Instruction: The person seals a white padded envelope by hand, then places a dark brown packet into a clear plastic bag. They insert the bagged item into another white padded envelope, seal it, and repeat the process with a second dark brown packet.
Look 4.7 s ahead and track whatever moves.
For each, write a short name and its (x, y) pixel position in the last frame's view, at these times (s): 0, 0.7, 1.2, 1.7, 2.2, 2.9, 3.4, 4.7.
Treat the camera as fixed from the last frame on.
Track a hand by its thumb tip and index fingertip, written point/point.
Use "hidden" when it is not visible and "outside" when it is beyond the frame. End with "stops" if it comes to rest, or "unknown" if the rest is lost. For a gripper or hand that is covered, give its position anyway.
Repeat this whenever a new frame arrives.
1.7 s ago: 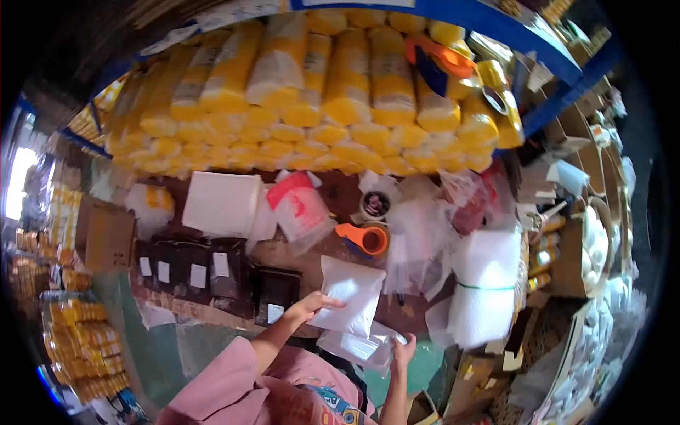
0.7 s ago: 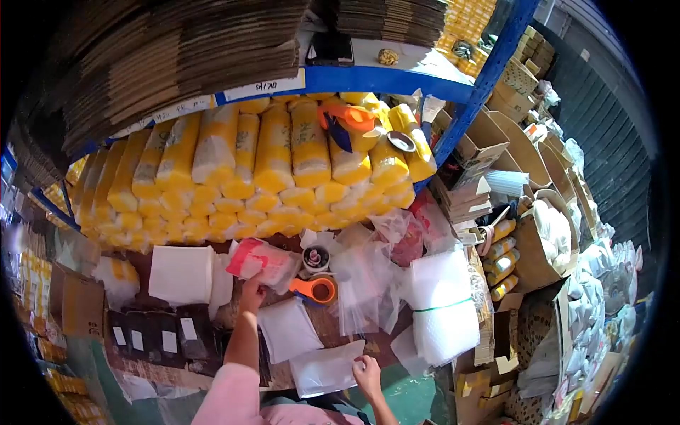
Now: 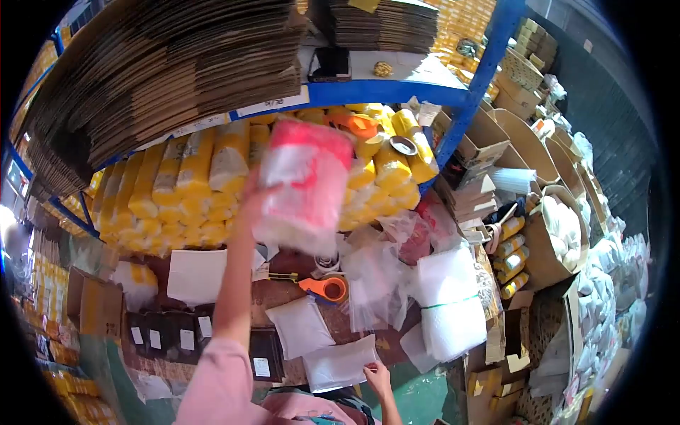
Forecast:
red and white pack of plastic bags: (303, 186) (290, 158) stops
yellow and black utility knife: (280, 276) (280, 276) (280, 276) (285, 275) hidden hidden hidden (369, 266)
light blue and white paper slips: hidden (259, 256) (259, 251) (267, 256) (289, 267) (369, 280) (380, 254) (402, 266)
left hand: (281, 184)/(271, 167) (289, 331)/(278, 318) (260, 280)/(259, 250) (263, 277)/(264, 259) (276, 285)/(285, 268) (343, 303)/(355, 279) (372, 276)/(375, 247) (292, 340)/(303, 319)
right hand: (364, 368)/(366, 366) (362, 353)/(364, 349) (319, 312)/(322, 293) (320, 302)/(334, 283) (304, 316)/(312, 303) (330, 358)/(338, 350) (344, 373)/(352, 364) (363, 305)/(366, 295)

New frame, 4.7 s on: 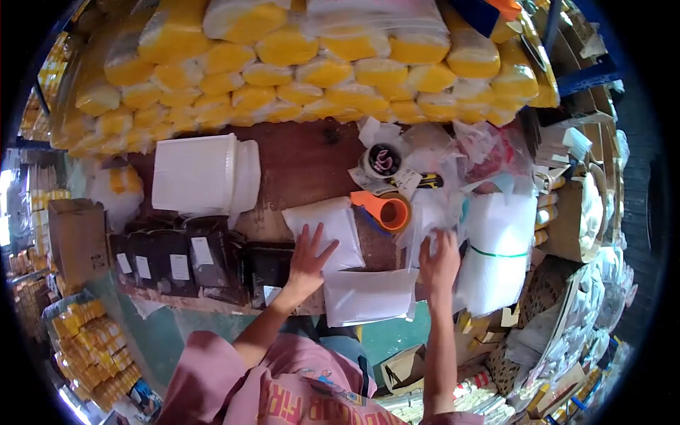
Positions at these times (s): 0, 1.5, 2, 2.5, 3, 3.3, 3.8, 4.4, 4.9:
white padded envelope: (325, 233) (301, 160) stops
white padded envelope: (369, 296) (361, 297) (365, 292) (371, 291) (343, 280) (335, 271) (336, 266) (322, 258) (325, 258)
left hand: (318, 269)/(337, 244) (286, 273)/(295, 262) (322, 323)/(325, 318) (365, 299)/(360, 275) (359, 282)/(354, 266) (327, 252)/(324, 246) (321, 238)/(314, 229) (369, 240)/(373, 231) (370, 239)/(370, 232)
right hand: (427, 244)/(434, 232) (369, 285)/(373, 268) (405, 300)/(417, 294) (404, 291)/(410, 282) (371, 262)/(372, 258) (362, 249)/(386, 227) (361, 236)/(362, 230) (376, 239)/(377, 231) (372, 239)/(373, 236)

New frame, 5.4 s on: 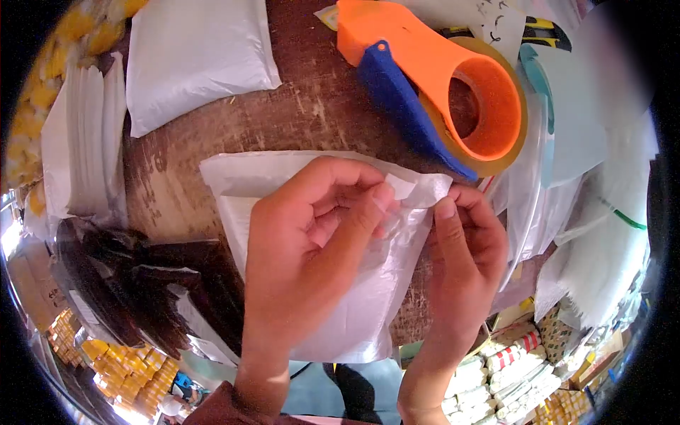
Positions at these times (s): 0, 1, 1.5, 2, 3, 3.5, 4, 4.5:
white padded envelope: (335, 255) (401, 231) (375, 231) (389, 260) (377, 241) (365, 263) (347, 291) (335, 304)
white adhesive backing strip: (409, 192) hidden (27, 305) hidden hidden hidden hidden hidden
right hand: (444, 200)/(438, 198) (461, 221)/(473, 186) (438, 259)/(445, 213) (455, 245)/(477, 214) (436, 232)/(433, 191) (446, 258)/(438, 201) (422, 270)/(406, 240) (425, 267)/(399, 251)

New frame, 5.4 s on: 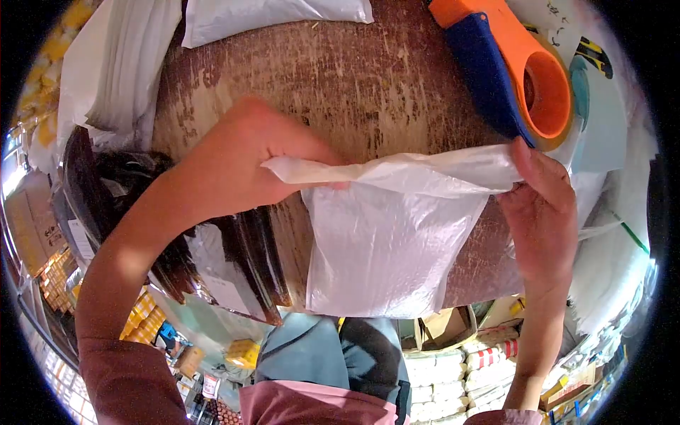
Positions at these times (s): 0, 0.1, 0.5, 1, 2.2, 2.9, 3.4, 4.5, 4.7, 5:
white padded envelope: (385, 234) (386, 232) (387, 234) (382, 224) (373, 214) (392, 211) (370, 228) (456, 230) (460, 227) (444, 227)
left hand: (323, 188)/(322, 177) (324, 189)/(329, 169) (380, 185)/(405, 152) (401, 156)/(399, 146) (387, 116)/(381, 118) (313, 155)/(307, 142) (295, 141)/(300, 117) (426, 228)/(403, 173) (434, 208)/(421, 175) (427, 213)/(409, 176)
right hand: (528, 148)/(508, 150) (528, 142)/(504, 142) (564, 231)/(470, 130) (433, 188)/(461, 156) (405, 237)/(404, 210) (456, 163)/(456, 148) (424, 224)/(433, 187) (516, 233)/(546, 201) (521, 219)/(555, 198) (470, 241)/(489, 179)

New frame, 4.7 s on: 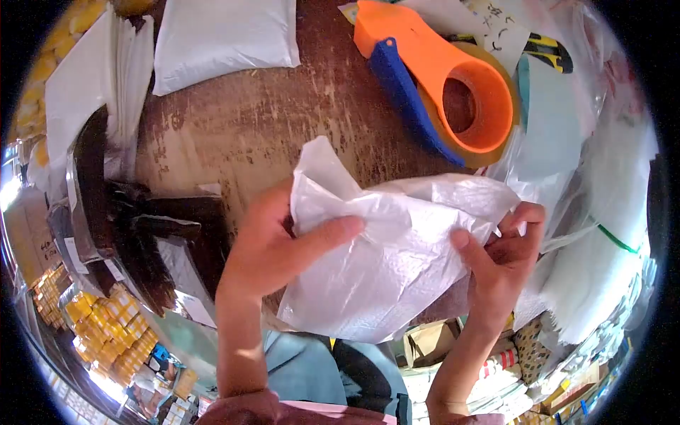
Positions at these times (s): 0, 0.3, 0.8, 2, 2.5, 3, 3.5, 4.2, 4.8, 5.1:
white padded envelope: (382, 250) (368, 250) (358, 300) (365, 324) (365, 314) (361, 306) (368, 307) (381, 309) (391, 311) (402, 321)
left hand: (352, 233)/(345, 202) (347, 238)/(335, 204) (311, 283)/(331, 265) (312, 291)/(326, 286) (301, 286)/(323, 285) (299, 308)/(311, 291) (317, 313)/(295, 304) (353, 320)/(359, 299) (381, 347)/(386, 347) (360, 323)/(391, 303)
right hand: (455, 238)/(498, 213) (394, 262)/(421, 200) (417, 299)/(398, 278) (445, 296)/(431, 285) (450, 304)/(428, 305) (447, 310)/(429, 308) (454, 304)/(430, 304) (452, 305)/(434, 305) (459, 297)/(438, 306) (459, 302)/(439, 308)

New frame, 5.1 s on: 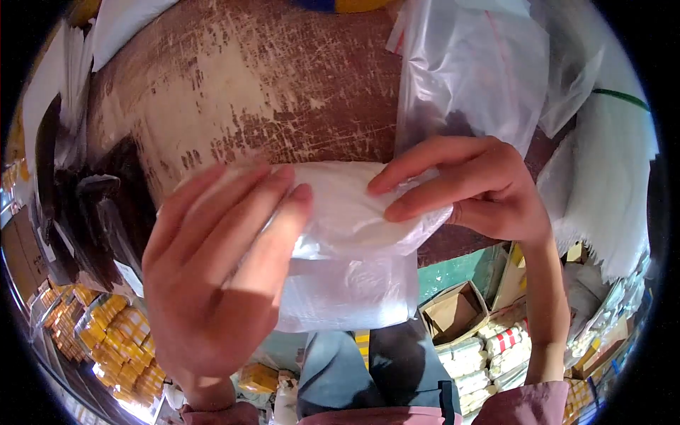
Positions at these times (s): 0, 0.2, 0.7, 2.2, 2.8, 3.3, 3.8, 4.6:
white padded envelope: (335, 242) (338, 239) (352, 245) (367, 241) (353, 241) (361, 236) (329, 250) (239, 254)
left hand: (267, 252)/(294, 200) (269, 257)/(297, 214) (304, 279)/(310, 237) (353, 280)/(403, 220) (348, 280)/(403, 227) (371, 274)/(405, 226) (287, 299)/(273, 277) (241, 280)/(229, 266)
right hand: (443, 208)/(405, 217) (442, 218)/(407, 216) (443, 198)/(424, 184) (428, 243)/(442, 243) (471, 223)/(464, 215) (428, 253)/(426, 247) (426, 243)/(433, 234) (251, 250)/(216, 194)

